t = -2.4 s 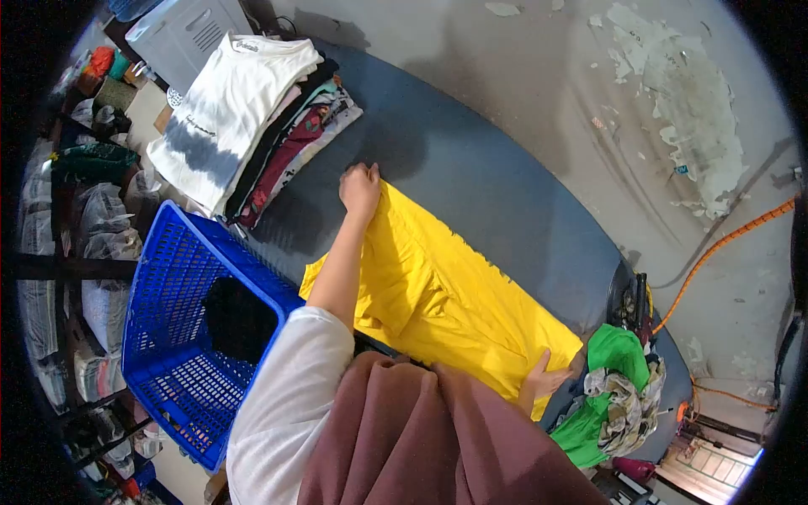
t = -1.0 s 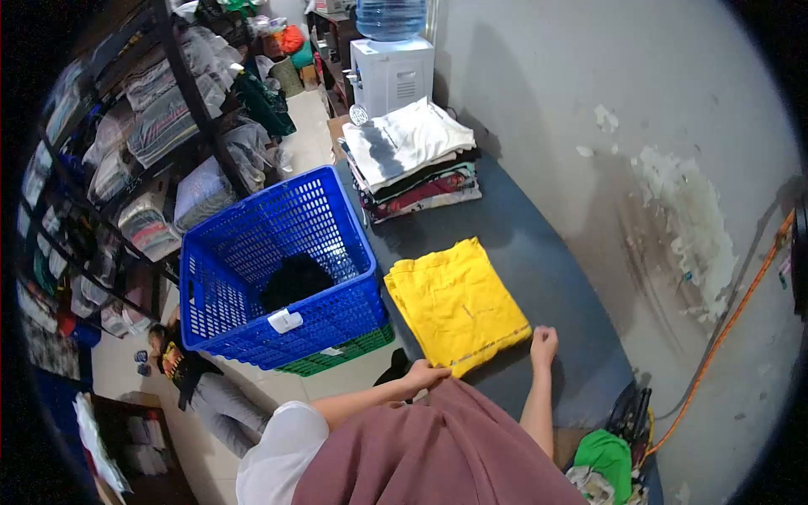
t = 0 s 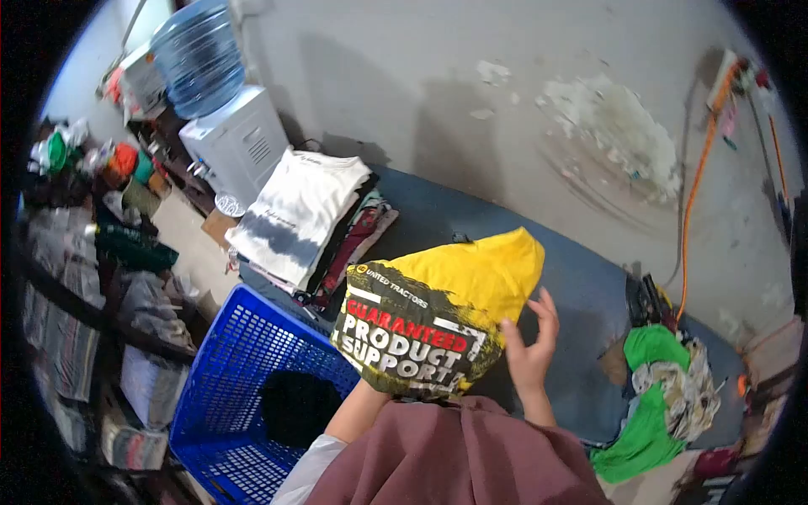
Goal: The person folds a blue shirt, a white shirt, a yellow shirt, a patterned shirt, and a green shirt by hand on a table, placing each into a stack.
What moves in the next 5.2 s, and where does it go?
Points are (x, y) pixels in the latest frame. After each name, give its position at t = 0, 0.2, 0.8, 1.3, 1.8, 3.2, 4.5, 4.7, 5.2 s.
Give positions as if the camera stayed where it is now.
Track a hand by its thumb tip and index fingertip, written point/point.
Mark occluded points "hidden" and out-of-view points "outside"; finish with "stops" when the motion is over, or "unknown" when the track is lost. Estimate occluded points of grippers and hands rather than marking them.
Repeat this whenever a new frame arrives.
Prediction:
yellow printed t-shirt: (436, 309) (402, 320) (282, 193) (278, 215) (303, 203) (301, 211) stops
beige and white patterned shirt: (679, 391) (679, 391) (679, 391) (679, 391) (679, 391) (638, 336) (653, 314) (682, 322) (586, 347)
left hand: (392, 309)/(415, 309) (385, 303)/(409, 302) (208, 223)/(231, 209) (223, 243)/(204, 240) (311, 212)/(288, 198) (523, 335)/(527, 337) (543, 292)/(546, 285) (558, 280)/(550, 282) (549, 390)/(538, 366)
right hand: (511, 322)/(533, 307) (494, 315)/(465, 308) (315, 192)/(321, 181) (317, 217)/(318, 221) (492, 364)/(507, 348) (596, 396)/(593, 389) (655, 321)/(654, 319) (733, 335)/(733, 335) (625, 376)/(640, 361)

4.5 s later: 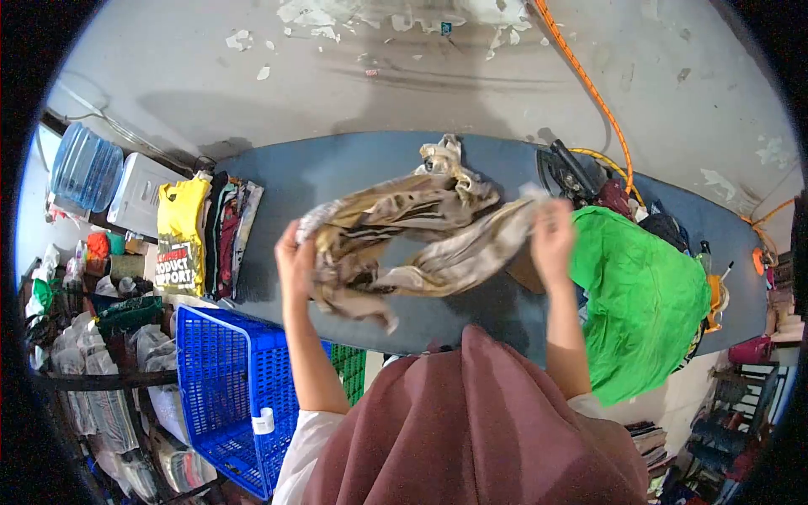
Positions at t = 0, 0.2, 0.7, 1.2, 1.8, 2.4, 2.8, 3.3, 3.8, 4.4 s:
beige and white patterned shirt: (404, 234) (406, 246) (407, 274) (283, 283) (452, 334) (378, 261) (374, 275) (346, 282) (364, 278) (379, 295)
left hand: (310, 234)/(316, 224) (266, 233)/(283, 232) (414, 326)/(395, 300) (222, 292)/(229, 286) (364, 443)/(379, 358) (231, 241)/(230, 233) (329, 300)/(323, 292) (264, 293)/(274, 294) (330, 312)/(338, 312) (320, 272)/(318, 272)
right hand: (540, 212)/(542, 209) (695, 224)/(697, 223) (522, 295)/(544, 270) (462, 279)/(459, 268) (756, 302)/(768, 283) (440, 160)/(450, 123) (494, 323)/(514, 312) (531, 270)/(538, 276) (418, 338)/(431, 349) (605, 407)/(611, 400)

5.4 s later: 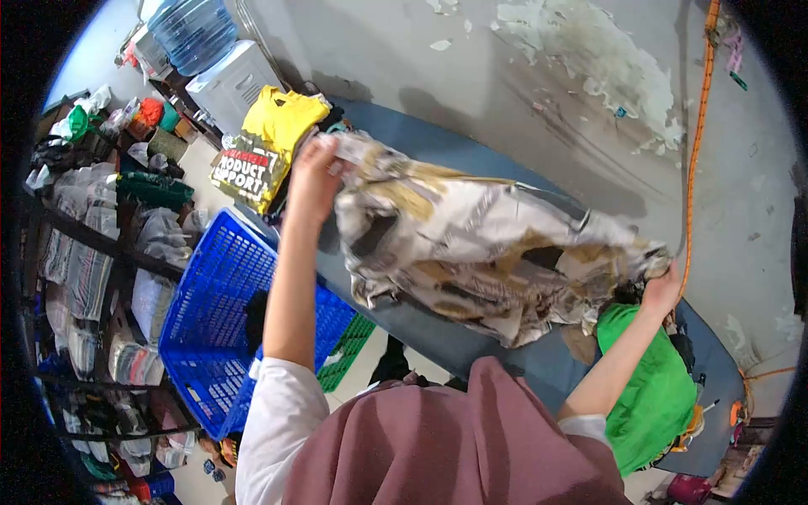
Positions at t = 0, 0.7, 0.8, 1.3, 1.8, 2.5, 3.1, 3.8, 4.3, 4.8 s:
beige and white patterned shirt: (473, 246) (538, 285) (542, 287) (498, 284) (507, 279) (481, 274) (506, 257) (552, 226) (493, 284) (527, 312)
left hand: (331, 139)/(336, 139) (491, 280)/(493, 274) (492, 319)/(494, 303) (444, 262)/(447, 268) (417, 280)/(417, 276) (437, 215)/(435, 194) (424, 196)/(416, 186) (442, 277)/(452, 245) (410, 303)/(410, 292) (446, 346)/(446, 340)
right hand: (673, 259)/(670, 251) (514, 298)/(546, 268) (535, 291)/(551, 270) (538, 265)/(534, 251) (440, 250)/(435, 248) (575, 319)/(581, 324) (636, 261)/(634, 264) (648, 369)/(649, 369) (543, 369)/(542, 374) (649, 371)/(647, 357)

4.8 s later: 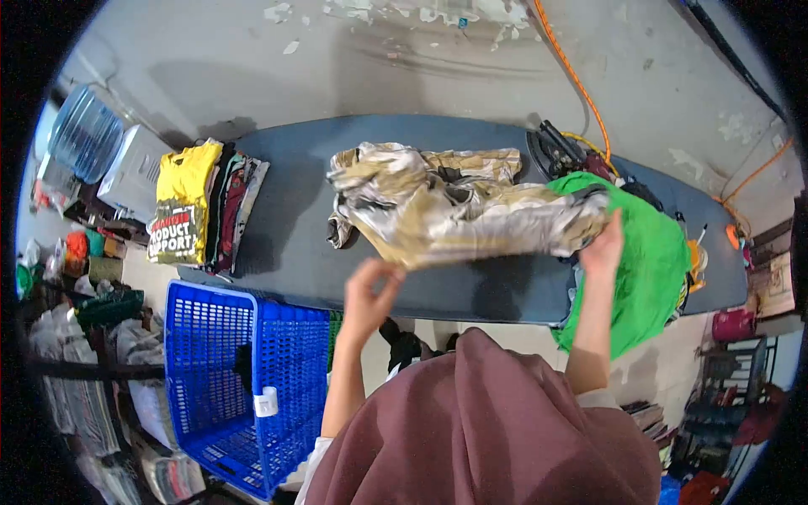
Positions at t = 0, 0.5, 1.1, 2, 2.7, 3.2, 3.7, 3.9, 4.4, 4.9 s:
beige and white patterned shirt: (454, 212) (447, 216) (461, 197) (441, 237) (440, 248) (423, 249) (352, 239) (329, 220) outside (376, 177)
left hand: (398, 278)/(395, 273) (394, 247)/(392, 242) (314, 130)/(326, 118) (211, 326)/(215, 288) (260, 301)/(255, 272) (250, 338)/(246, 318) (155, 375)/(157, 363) (134, 312)/(138, 289) unknown
right hand: (610, 210)/(599, 200) (585, 236)/(581, 230) (622, 250)/(617, 246) (623, 255)/(623, 240) (524, 266)/(530, 254) (525, 275)/(522, 269) (560, 241)/(559, 236) (613, 162)/(612, 157) unknown

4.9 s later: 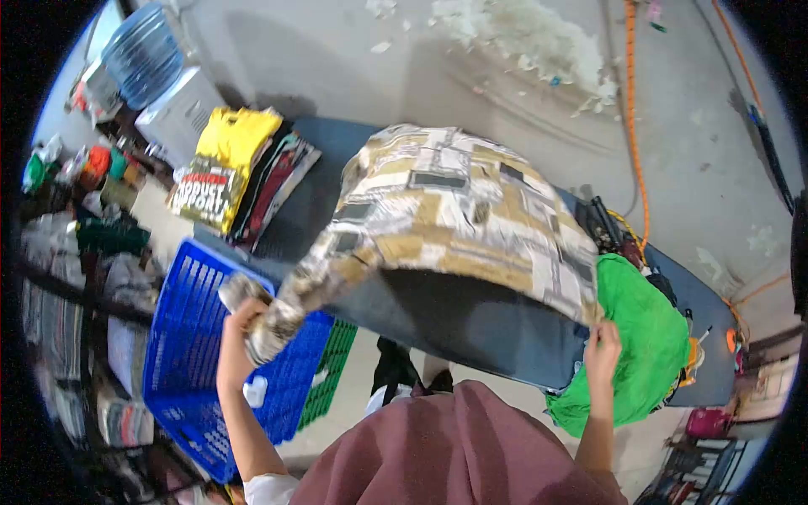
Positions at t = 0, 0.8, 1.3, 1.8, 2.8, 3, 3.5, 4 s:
beige and white patterned shirt: (448, 215) (443, 222) (432, 210) (486, 129) (426, 247) (409, 242) (389, 232) (414, 220)
left hand: (278, 334)/(268, 319) (355, 219)/(350, 223) (269, 181)/(282, 189) (298, 45)/(301, 61) (298, 268)/(297, 261) (319, 262)/(310, 248) unknown
right hand: (599, 330)/(599, 329) (549, 291)/(548, 284) (645, 258)/(641, 256) (675, 159)/(679, 156) (578, 329)/(584, 321) (557, 296)/(565, 285) (399, 158)/(396, 153) (569, 185)/(543, 175)

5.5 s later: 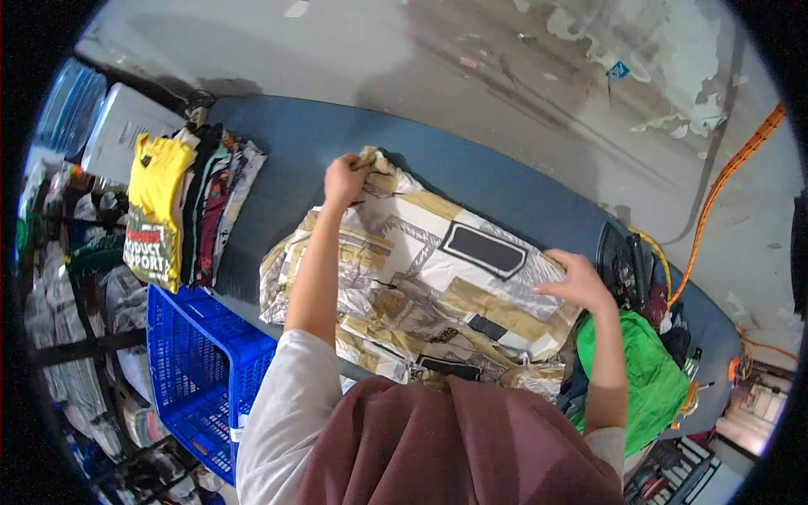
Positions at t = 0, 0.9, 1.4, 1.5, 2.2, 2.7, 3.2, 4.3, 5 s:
beige and white patterned shirt: (423, 278) (404, 334) (396, 337) (387, 343) (403, 332) (414, 324) (382, 347) (395, 321) (314, 303)
left hand: (367, 167)/(358, 160) (274, 313)/(278, 306) (270, 270)/(273, 268) (244, 281)/(250, 276) (290, 264)/(266, 261) (274, 239)/(274, 236) (301, 269)/(300, 262) (415, 350)/(410, 320) (347, 373)/(362, 375)
right hand: (539, 285)/(552, 271) (534, 391)/(547, 389) (491, 348)/(514, 324) (491, 348)/(514, 324) (495, 364)/(519, 340) (537, 336)/(549, 327) (388, 360)/(410, 330) (513, 345)/(543, 347) (397, 307)/(416, 300)

